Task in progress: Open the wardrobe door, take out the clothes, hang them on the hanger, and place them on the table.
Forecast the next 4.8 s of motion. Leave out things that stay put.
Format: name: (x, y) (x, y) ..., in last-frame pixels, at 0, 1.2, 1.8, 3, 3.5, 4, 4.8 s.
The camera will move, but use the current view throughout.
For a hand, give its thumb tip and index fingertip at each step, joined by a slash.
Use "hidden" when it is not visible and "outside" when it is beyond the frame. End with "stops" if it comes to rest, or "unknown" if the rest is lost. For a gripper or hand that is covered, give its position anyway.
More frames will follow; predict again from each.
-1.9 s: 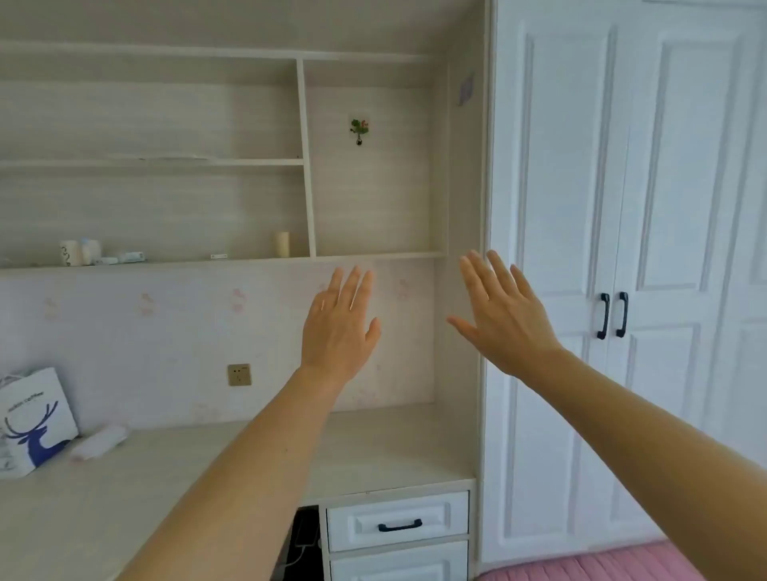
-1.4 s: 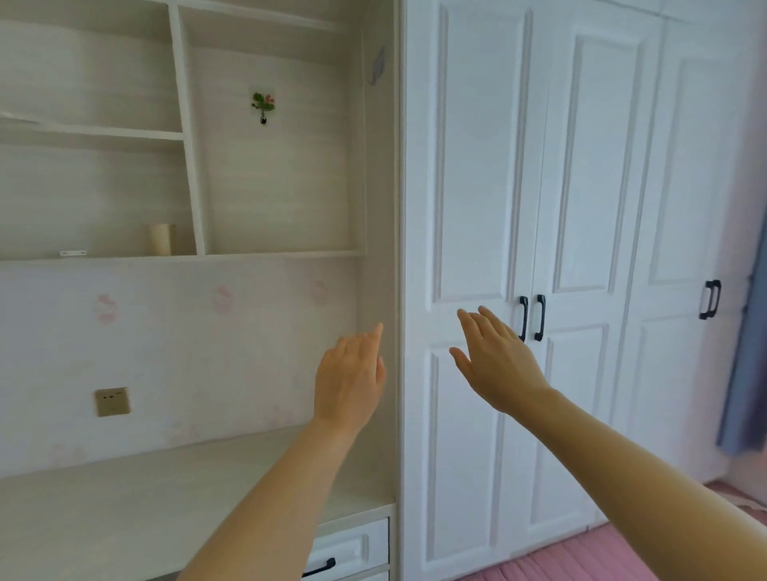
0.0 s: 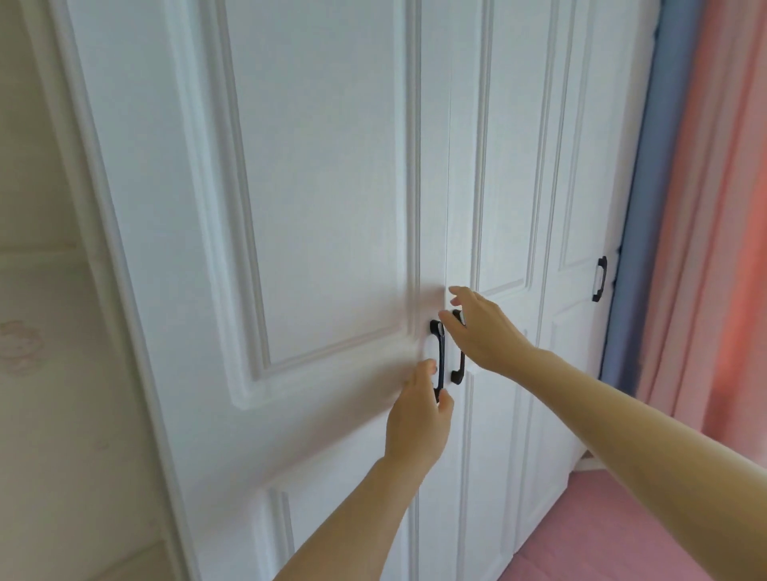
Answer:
white wardrobe door: (306, 323) (338, 378) (361, 443) (245, 514) (231, 484) outside outside
left hand: (442, 388)/(438, 360) (535, 448)/(535, 428) outside unknown
right hand: (445, 309)/(450, 288) (538, 305)/(531, 304) (746, 496)/(718, 413) unknown

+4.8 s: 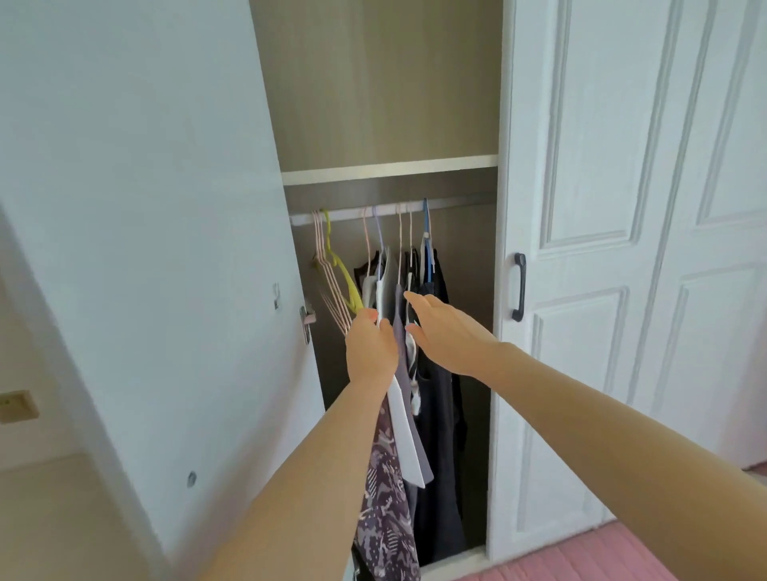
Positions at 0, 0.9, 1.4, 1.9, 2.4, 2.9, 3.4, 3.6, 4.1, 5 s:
camouflage jacket on pink hanger: (383, 491) (383, 362) (393, 338) (391, 323) (399, 363) (416, 532) hidden hidden hidden hidden
white shirt on lavender hanger: (404, 425) (391, 397) (424, 379) (429, 370) (437, 398) (467, 474) outside outside outside hidden
left hand: (384, 316)/(377, 310) (376, 305)/(369, 296) (382, 289)/(381, 280) (382, 265)/(376, 252) (391, 289)/(386, 282) (407, 339)/(400, 330) (437, 488)/(422, 456) (440, 573)/(432, 543) outside unknown
right hand: (407, 321)/(406, 286) (369, 290)/(387, 284) (404, 290)/(399, 276) (407, 266)/(400, 261) (413, 292)/(404, 285) (441, 342)/(432, 341) (509, 492)/(496, 505) outside unknown

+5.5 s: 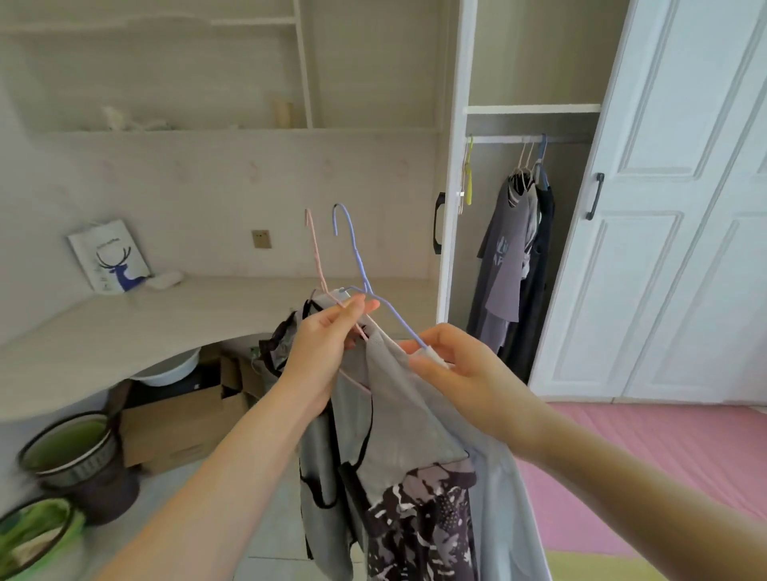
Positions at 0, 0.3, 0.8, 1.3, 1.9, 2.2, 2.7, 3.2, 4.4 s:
camouflage jacket on pink hanger: (389, 461) (360, 456) (259, 427) (148, 397) (127, 358) (139, 321) (138, 300) (93, 289) (76, 257)
white shirt on lavender hanger: (501, 497) (463, 479) (317, 430) (192, 383) (178, 347) (219, 304) (226, 280) (181, 270) (55, 211)
left hand: (366, 295)/(381, 303) (316, 299)/(335, 302) (226, 297)/(244, 294) (125, 290)/(150, 314) (91, 278)/(107, 295) (66, 258)/(66, 256) (65, 256)/(59, 268) outside (9, 213)/outside
right hand: (410, 354)/(402, 350) (356, 349)/(351, 352) (260, 332)/(252, 343) (159, 307)/(145, 320) (131, 293)/(115, 299) (143, 263)/(129, 266) (117, 240)/(141, 247) (93, 227)/(95, 223) (94, 201)/(100, 204)

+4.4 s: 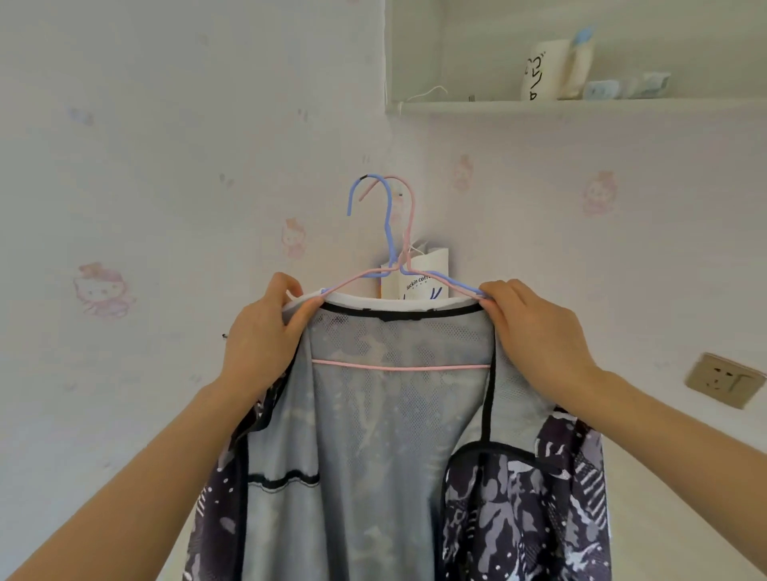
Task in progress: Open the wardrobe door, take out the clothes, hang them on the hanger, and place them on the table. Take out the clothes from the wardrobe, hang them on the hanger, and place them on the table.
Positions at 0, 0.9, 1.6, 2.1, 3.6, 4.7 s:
camouflage jacket on pink hanger: (401, 455) (391, 449) (397, 466) (398, 473) (383, 531) (383, 531)
white shirt on lavender hanger: (395, 304) (384, 352) (293, 397) (280, 411) (277, 422) (277, 422)
left hand: (315, 296)/(296, 299) (347, 350)/(335, 357) (356, 363)/(345, 369) (353, 366)/(345, 370) (369, 534)/(370, 497) outside
right hand: (483, 301)/(483, 295) (433, 363)/(429, 354) (428, 365)/(424, 360) (428, 369)/(422, 362) (432, 527)/(443, 502) outside

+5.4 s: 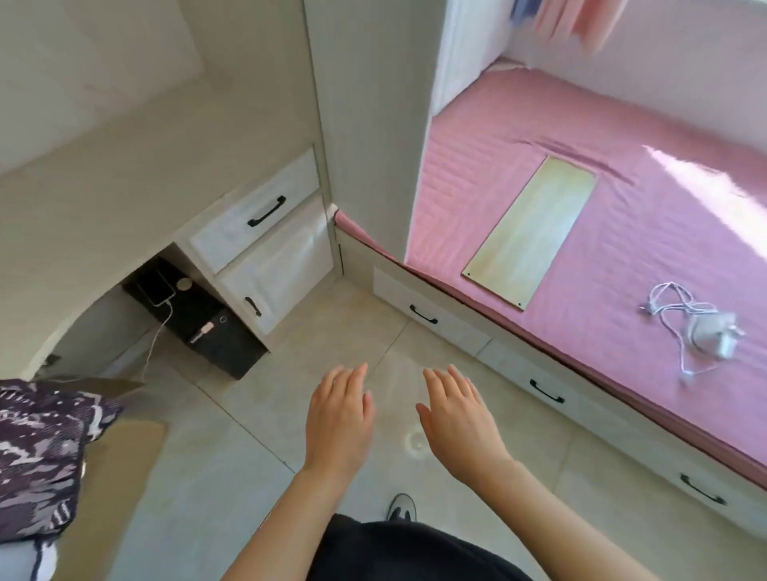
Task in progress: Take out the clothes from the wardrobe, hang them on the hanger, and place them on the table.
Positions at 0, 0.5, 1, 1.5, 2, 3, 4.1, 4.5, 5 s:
left hand: (367, 393)/(362, 367) (448, 325)/(447, 302) (471, 203)/(470, 187) (479, 128)/(475, 114) (463, 51)/(455, 39) outside outside outside outside
right hand: (417, 404)/(428, 368) (493, 345)/(508, 321) (501, 223)/(514, 208) (500, 138)/(508, 124) (491, 65)/(493, 52) outside outside outside outside

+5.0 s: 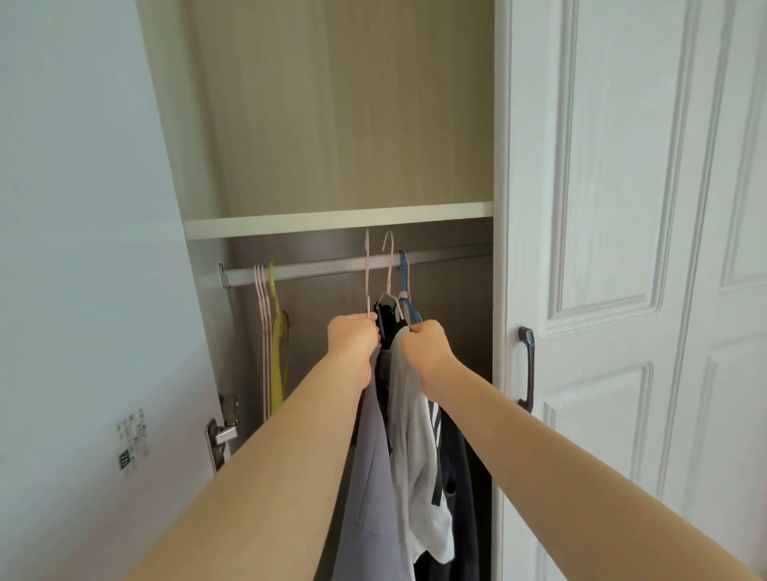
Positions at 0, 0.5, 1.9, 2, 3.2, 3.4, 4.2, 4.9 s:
purple T-shirt on pink hanger: (369, 491) outside hidden hidden hidden hidden hidden hidden
white black-striped T-shirt on pink hanger: (417, 455) (470, 575) hidden hidden hidden hidden hidden hidden
left hand: (369, 323)/(378, 318) (371, 415)/(386, 398) unknown
right hand: (413, 339)/(408, 335) (427, 405)/(416, 417) unknown

